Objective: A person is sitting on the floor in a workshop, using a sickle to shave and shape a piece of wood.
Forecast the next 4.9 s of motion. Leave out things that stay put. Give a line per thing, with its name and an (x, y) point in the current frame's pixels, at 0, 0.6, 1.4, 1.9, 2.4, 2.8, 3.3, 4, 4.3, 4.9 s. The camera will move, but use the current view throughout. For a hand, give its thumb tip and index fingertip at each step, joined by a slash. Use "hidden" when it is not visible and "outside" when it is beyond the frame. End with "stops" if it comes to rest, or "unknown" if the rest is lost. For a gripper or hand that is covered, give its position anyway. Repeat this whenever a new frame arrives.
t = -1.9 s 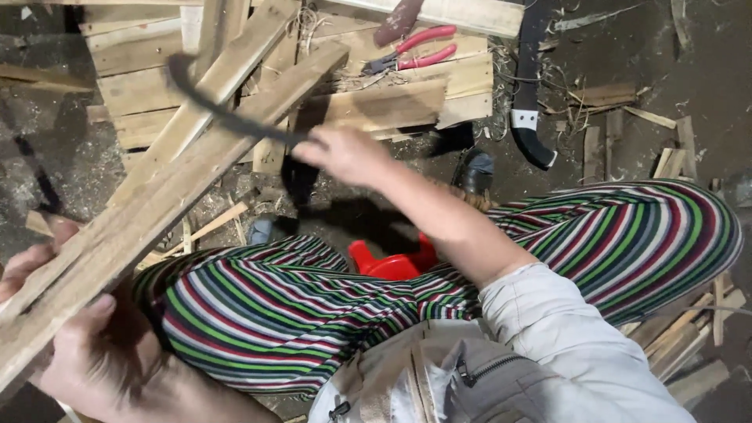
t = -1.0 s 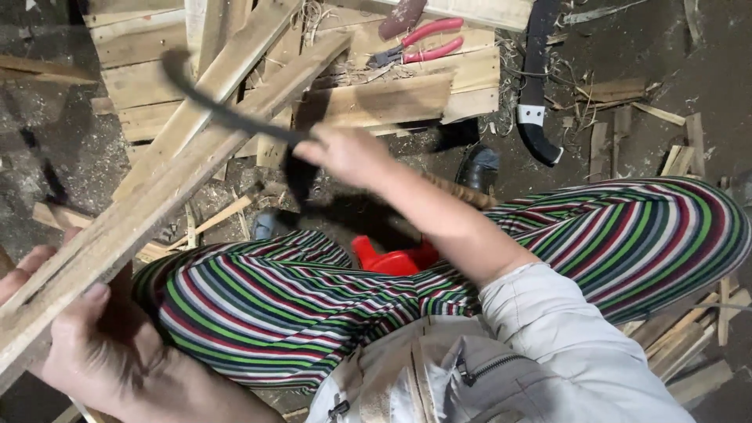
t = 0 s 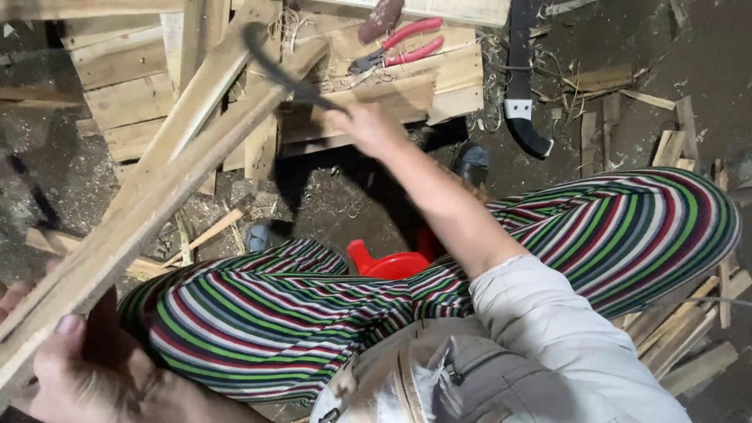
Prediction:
curved sickle with wooden handle: (317, 101) (300, 111) (218, 233) (216, 202) (265, 129) (277, 114) (227, 187) (198, 274) (213, 230) (194, 273)
long rough wooden plank: (159, 188) (158, 188) (153, 184) (129, 209) (129, 216) (132, 219) (131, 242) (136, 243) (140, 241) (146, 240)
left hand: (60, 322)/(7, 302) (42, 329)/(2, 288) (3, 315)/outside (7, 318)/outside (48, 308)/(0, 299) (52, 311)/outside (94, 309)/(25, 309) (118, 316)/(52, 302) (127, 312)/(78, 303) (133, 318)/(114, 317)
right hand: (327, 120)/(348, 133) (312, 120)/(334, 136) (245, 233)/(276, 216) (250, 202)/(271, 197) (282, 142)/(289, 137) (293, 133)/(309, 147) (245, 200)/(257, 189) (231, 280)/(264, 251) (232, 242)/(264, 220) (226, 267)/(262, 240)

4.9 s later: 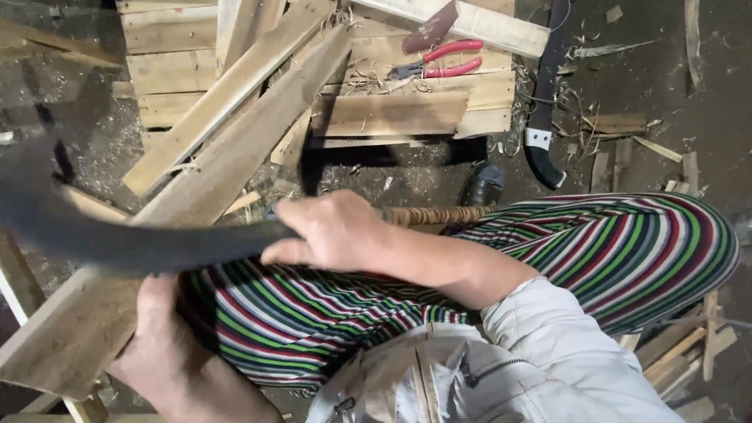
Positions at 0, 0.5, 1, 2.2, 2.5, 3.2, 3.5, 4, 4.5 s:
curved sickle with wooden handle: (235, 242) (263, 178) (292, 144) (278, 177) (273, 173) (256, 208) (231, 230) (218, 195) (282, 148)
long rough wooden plank: (186, 204) (180, 209) (185, 209) (190, 207) (186, 212) (195, 234) (195, 232) (185, 220) (187, 212)
left hand: (164, 279)/(142, 276) (158, 273)/(114, 261) (155, 273)/(112, 266) (158, 289)/(90, 259) (149, 290)/(61, 273) (196, 279)/(149, 256) (205, 271)/(160, 258) (196, 257)/(161, 248) (176, 255)/(125, 242)
right hand: (267, 240)/(301, 221) (284, 193)/(310, 189) (303, 157)/(319, 160) (291, 191)/(320, 185) (293, 182)/(318, 183) (287, 227)/(275, 134) (262, 244)/(211, 183) (260, 204)/(217, 167) (307, 152)/(291, 86)

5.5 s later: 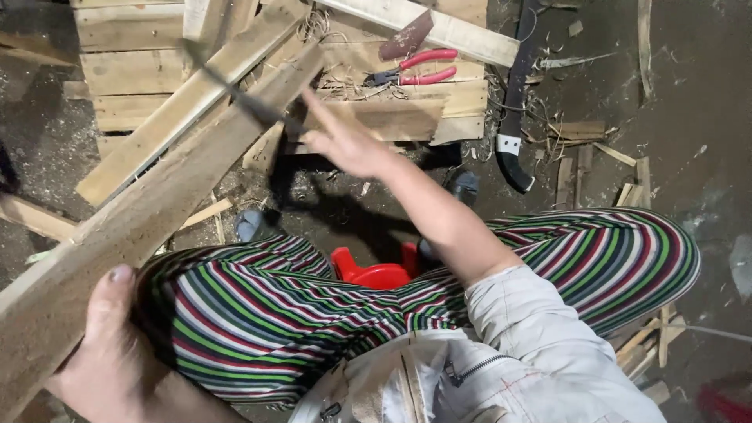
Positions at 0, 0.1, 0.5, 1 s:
curved sickle with wooden handle: (286, 123) (278, 141) stops
left hand: (119, 276)/(105, 279) (114, 280)/(84, 278) (111, 277)/(103, 279) (107, 272)/(71, 269)
right hand: (308, 130)/(309, 81) (296, 140)/(292, 87) stops

